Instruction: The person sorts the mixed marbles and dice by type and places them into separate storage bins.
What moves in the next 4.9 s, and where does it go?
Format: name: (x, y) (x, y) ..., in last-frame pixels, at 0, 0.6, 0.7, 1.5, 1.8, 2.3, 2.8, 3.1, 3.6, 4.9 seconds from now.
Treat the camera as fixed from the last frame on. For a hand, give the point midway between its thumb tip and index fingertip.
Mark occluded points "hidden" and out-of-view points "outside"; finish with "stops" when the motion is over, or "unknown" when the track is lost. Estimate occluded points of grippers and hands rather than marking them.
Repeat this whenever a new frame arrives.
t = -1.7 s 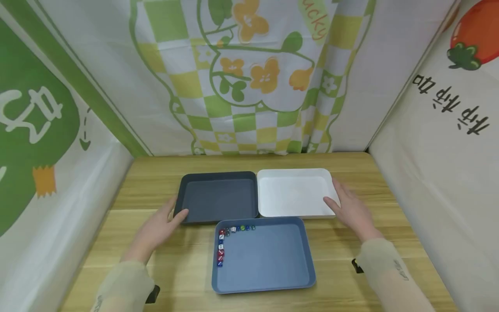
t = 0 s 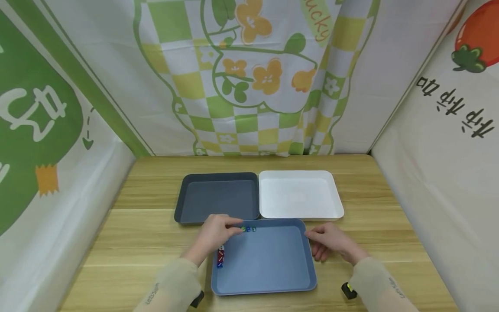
teal glass marble: (254, 229) (254, 229) (254, 229) (254, 229) (254, 229) (253, 229) (252, 230) (252, 231) (252, 231) (235, 201)
left hand: (237, 225) (244, 227) (244, 227) (247, 227) (248, 227) (246, 227) (246, 229) (245, 230) (245, 229) (230, 199)

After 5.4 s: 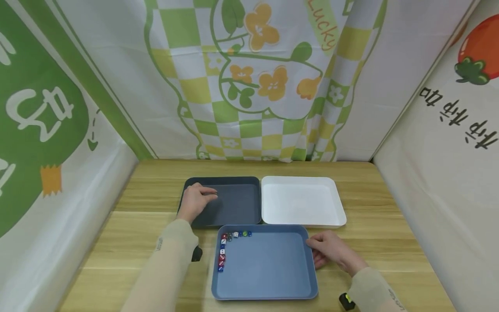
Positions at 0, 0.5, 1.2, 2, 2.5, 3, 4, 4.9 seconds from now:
teal glass marble: (216, 194) (211, 195) (214, 201) (213, 200) hidden hidden (190, 197) (190, 197)
left hand: (211, 193) (206, 194) (208, 199) (207, 198) (202, 191) (207, 192) (234, 222) (243, 230)

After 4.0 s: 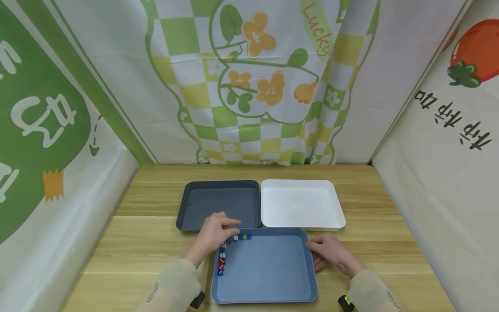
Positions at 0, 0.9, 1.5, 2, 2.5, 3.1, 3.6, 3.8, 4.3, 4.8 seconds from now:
blue glass marble: (249, 237) (249, 237) (249, 237) (250, 237) (250, 236) (250, 237) (249, 238) (252, 239) (246, 212) (235, 194)
left hand: (234, 225) (243, 233) (244, 234) (244, 235) (244, 235) (242, 235) (242, 236) (244, 236) (239, 211) (229, 194)

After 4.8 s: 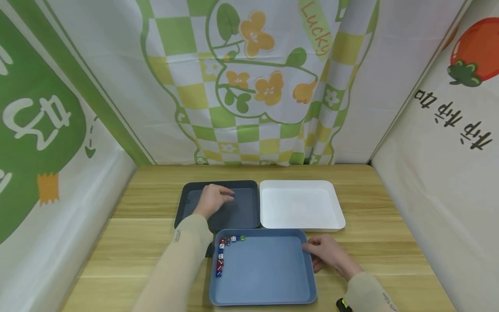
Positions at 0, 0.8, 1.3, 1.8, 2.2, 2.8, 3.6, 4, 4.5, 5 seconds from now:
blue glass marble: (233, 196) (229, 194) (231, 194) (230, 196) (231, 196) (251, 196) stops
left hand: (228, 195) (224, 194) (224, 195) (223, 196) (223, 196) (220, 195) (216, 196) (218, 201) (227, 217) (233, 228)

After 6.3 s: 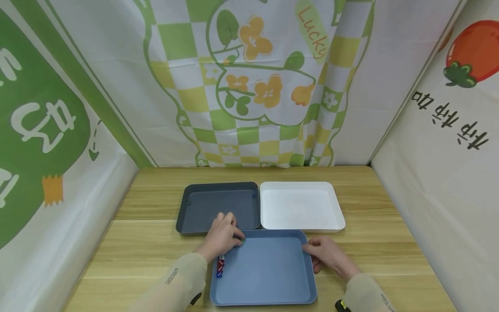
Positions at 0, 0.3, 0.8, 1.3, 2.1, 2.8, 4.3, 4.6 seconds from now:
green glass marble: (242, 240) (243, 241) (244, 240) (244, 226) (238, 201) (231, 195) stops
left hand: (237, 239) (237, 240) (238, 239) (239, 225) (233, 203) (225, 195) stops

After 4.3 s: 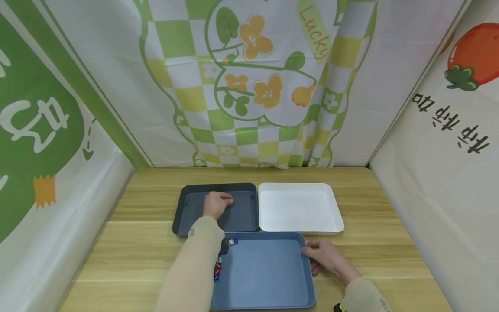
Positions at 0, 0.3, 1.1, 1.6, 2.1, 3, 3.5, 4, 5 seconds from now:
green glass marble: (232, 199) (231, 201) (229, 202) (229, 201) (246, 195) stops
left hand: (227, 198) (226, 199) (225, 200) (225, 200) (221, 199) (211, 206) (201, 233) (204, 251) (208, 254)
right hand: (293, 250) (293, 250) (293, 250) (293, 250) (293, 250) (293, 250) (293, 250) (292, 250) (283, 231)

